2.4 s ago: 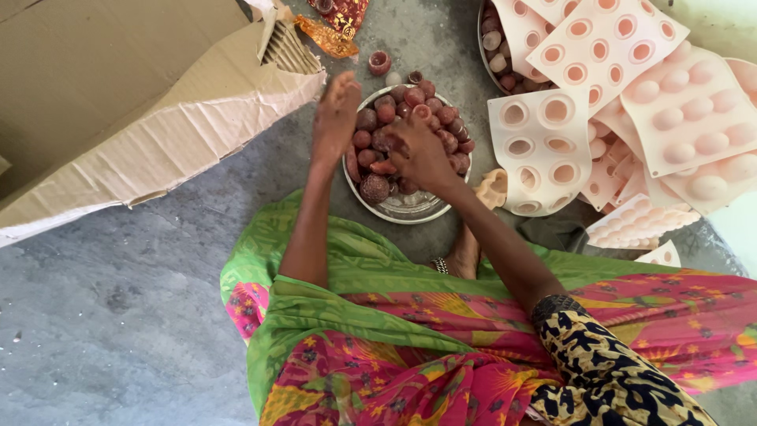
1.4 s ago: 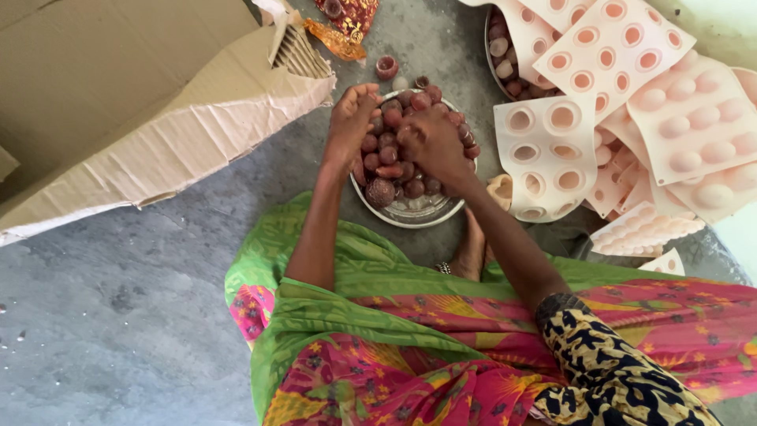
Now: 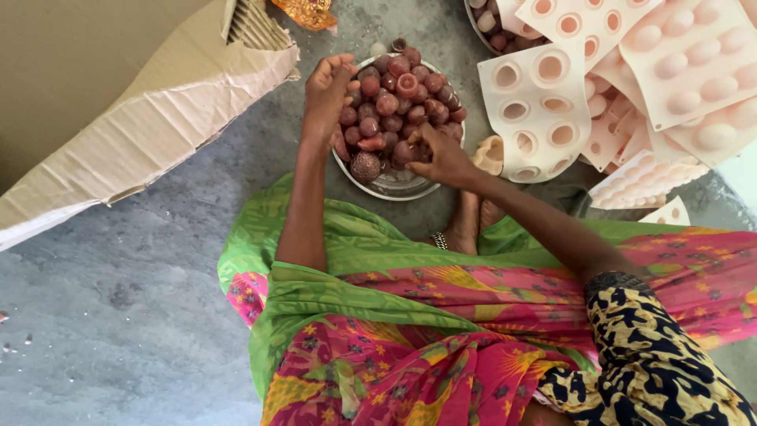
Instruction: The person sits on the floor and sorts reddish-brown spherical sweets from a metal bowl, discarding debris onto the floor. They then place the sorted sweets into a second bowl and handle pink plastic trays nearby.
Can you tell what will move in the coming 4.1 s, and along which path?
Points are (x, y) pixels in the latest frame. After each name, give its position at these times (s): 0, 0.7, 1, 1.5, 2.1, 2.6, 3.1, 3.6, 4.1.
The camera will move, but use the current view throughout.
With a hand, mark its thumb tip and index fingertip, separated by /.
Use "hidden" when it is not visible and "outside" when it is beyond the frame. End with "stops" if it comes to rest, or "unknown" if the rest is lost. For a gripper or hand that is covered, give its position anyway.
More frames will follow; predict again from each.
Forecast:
reddish-brown hollow round sweet: (406, 153) (394, 163) stops
small dark hollow sweet: (399, 45) (399, 45) (399, 45) (399, 45) hidden hidden hidden (383, 70) (429, 112)
white round sweet: (378, 50) (378, 50) (378, 50) (378, 50) (378, 50) (378, 50) (364, 71) (351, 91) (347, 98)
right hand: (410, 168)/(413, 140) (399, 180)/(398, 153) (400, 182)/(397, 151) (405, 33)/(415, 24) (385, 38)/(386, 34) (382, 31)/(385, 25) (369, 64)/(375, 45) (366, 83)/(366, 69) (425, 127)/(424, 101)

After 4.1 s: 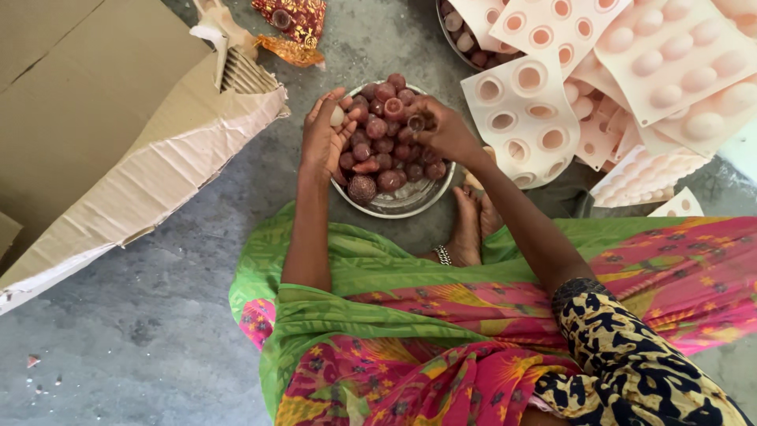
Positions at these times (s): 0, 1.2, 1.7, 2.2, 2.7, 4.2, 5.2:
small dark hollow sweet: (416, 122) (380, 143) stops
white round sweet: (337, 116) (345, 110) (386, 134) (393, 153) (391, 159) stops
left hand: (331, 97)/(340, 91) (339, 93)/(352, 87) (376, 113)/(380, 98) (338, 95)/(347, 87) (340, 95)/(348, 87) (327, 77)/(340, 75) (353, 101)/(385, 97)
right hand: (414, 137)/(410, 112) (397, 142)/(385, 124) (392, 149)/(391, 121) (398, 164)/(397, 145) (408, 163)/(396, 146) outside (397, 112)/(389, 102)

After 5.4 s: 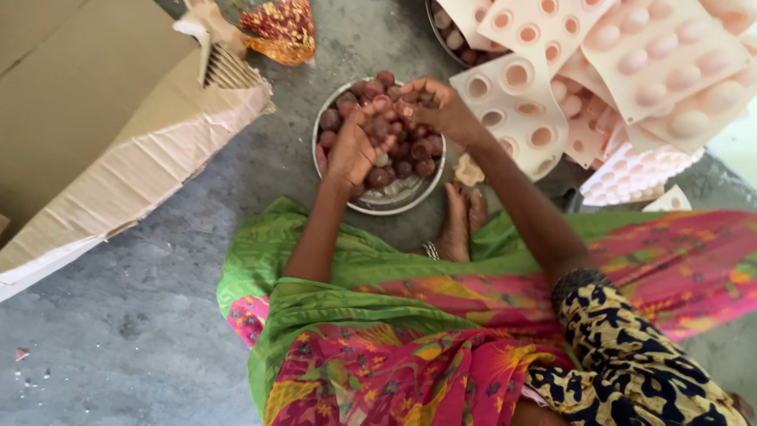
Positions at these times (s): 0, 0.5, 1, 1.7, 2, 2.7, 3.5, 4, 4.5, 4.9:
dark brown hollow sweet: (377, 128) (339, 118) (341, 117) (340, 115) (340, 116) (341, 117) (351, 116) stops
left hand: (359, 106)/(384, 104) (333, 99)/(341, 94) (335, 95)/(343, 90) (335, 94)/(343, 89) (334, 95)/(343, 91) (334, 95)/(343, 90) (347, 96)/(356, 91) stops
right hand: (406, 111)/(402, 95) (421, 150)/(415, 129) (421, 148)/(414, 123) (412, 148)/(407, 127) (399, 144)/(386, 120) (393, 140)/(389, 121) (399, 147)/(384, 119) (388, 144)/(397, 129) (388, 145)/(387, 120) (392, 146)/(391, 124)

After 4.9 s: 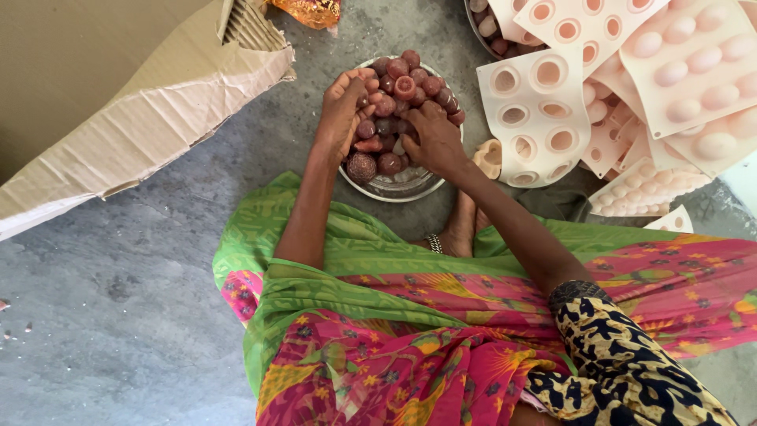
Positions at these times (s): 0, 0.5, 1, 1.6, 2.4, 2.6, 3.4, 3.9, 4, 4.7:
dark brown hollow sweet: (362, 101) (383, 104) (406, 108) (402, 111) hidden hidden hidden hidden hidden hidden
left hand: (360, 77)/(370, 74) (373, 81)/(382, 75) (379, 83)/(390, 80) (366, 73)/(377, 72) (355, 74)/(364, 69) (351, 75)/(361, 70) (332, 72)/(337, 66) (334, 72)/(342, 66) (334, 74)/(342, 70) (336, 64)/(342, 62)
right hand: (403, 138)/(405, 115) (400, 125)/(411, 103) (401, 123)/(405, 91) (402, 128)/(401, 97) (447, 97)/(452, 78) (465, 103)/(473, 89) (459, 129)/(470, 120) (460, 102)/(459, 98) (453, 83)/(451, 82) outside

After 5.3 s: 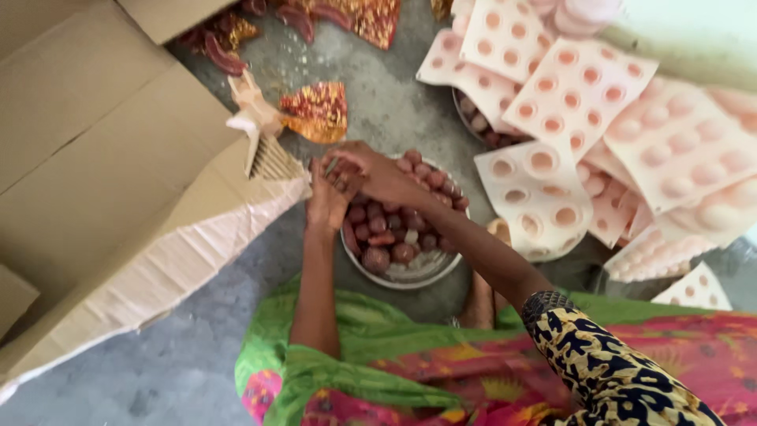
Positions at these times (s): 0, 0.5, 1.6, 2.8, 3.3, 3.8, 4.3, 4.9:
translucent white sweet piece: hidden (342, 180) hidden (354, 161) (355, 184) (347, 186) (347, 180) (350, 180)
dark round sweet: outside outside outside hidden (463, 149) (459, 228) (432, 270) (422, 274)
red and gold cloth piece: (316, 104) (316, 104) (316, 104) (361, 105) (381, 147) stops
gold patterned cloth piece: hidden hidden (297, 1) (360, 32) (382, 89) hidden hidden hidden
reddish crescent-shaped piece: (297, 21) (297, 21) (318, 32) (323, 74) (336, 103) hidden hidden hidden
reddish crescent-shaped piece: (332, 15) (332, 15) outside (398, 73) (376, 124) hidden hidden hidden
left hand: (314, 164)/(333, 157) (335, 167)/(336, 161) (342, 167)/(336, 153) (345, 154)/(345, 145) (343, 169)/(351, 162) (337, 174)/(340, 166) (331, 171)/(337, 160) (336, 170)/(339, 158)
right hand: (349, 174)/(334, 150) (368, 177)/(362, 160) (313, 45)/(317, 7) (335, 79)/(329, 55) (469, 141)/(461, 137) (455, 235)/(456, 221) (434, 279)/(431, 264) (426, 280)/(422, 264)

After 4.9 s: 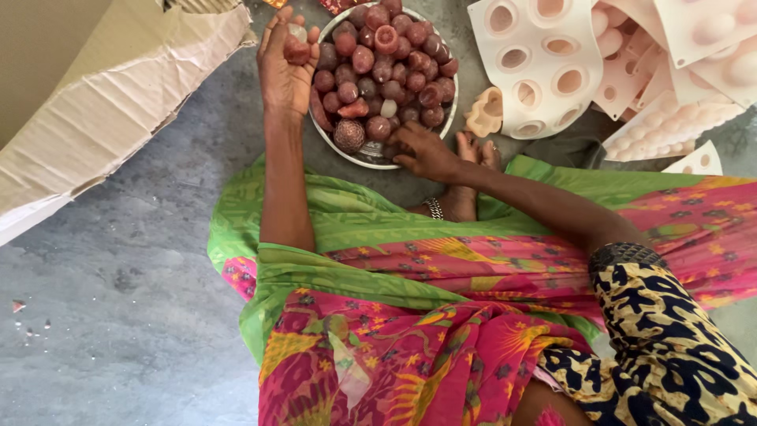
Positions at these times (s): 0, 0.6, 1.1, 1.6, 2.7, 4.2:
translucent white sweet piece: (297, 34) (301, 36) (381, 72) (395, 88) (403, 111) hidden
red sweet piece: (297, 51) (301, 53) hidden hidden (354, 59) (385, 102)
left hand: (280, 22)/(285, 9) (287, 24)/(292, 10) (372, 64)/(381, 57) (386, 88)/(390, 58) (354, 55)/(348, 30) (336, 42)/(342, 27)
right hand: (396, 162)/(391, 143) (386, 163)/(385, 151) (398, 108)/(404, 81) (393, 98)/(397, 76) (412, 111)/(409, 100) (386, 114)/(382, 92)

